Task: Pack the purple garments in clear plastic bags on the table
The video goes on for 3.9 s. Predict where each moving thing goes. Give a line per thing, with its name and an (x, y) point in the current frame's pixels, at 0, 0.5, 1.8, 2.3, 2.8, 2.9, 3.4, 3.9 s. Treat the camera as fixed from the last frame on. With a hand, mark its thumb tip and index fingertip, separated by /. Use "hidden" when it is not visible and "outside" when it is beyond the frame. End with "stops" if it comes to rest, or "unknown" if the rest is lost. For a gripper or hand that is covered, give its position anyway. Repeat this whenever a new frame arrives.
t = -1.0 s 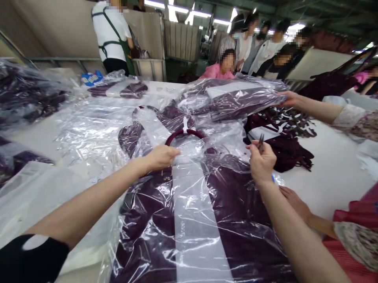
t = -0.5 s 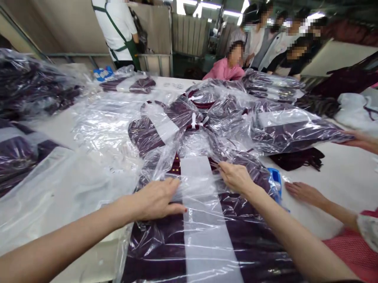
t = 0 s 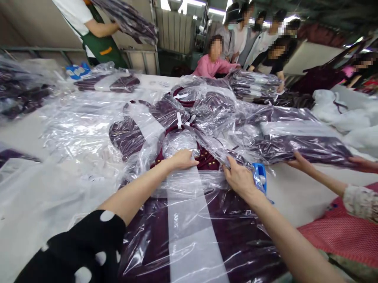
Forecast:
purple handbag in clear plastic bag: (192, 220) (195, 215) (185, 196) (189, 207) (184, 160) (186, 163) (171, 173) hidden
small metal thread snips: (226, 166) (243, 154) (189, 207) (221, 158) (240, 129) (236, 133) (181, 170) hidden
left hand: (198, 163)/(190, 160) (201, 171)/(199, 171) unknown
right hand: (225, 166)/(228, 156) (239, 154)/(239, 159) (180, 221)/(172, 215) (195, 234)/(192, 235) (241, 138)/(235, 135) (237, 135)/(232, 134) (190, 178)/(185, 167) unknown

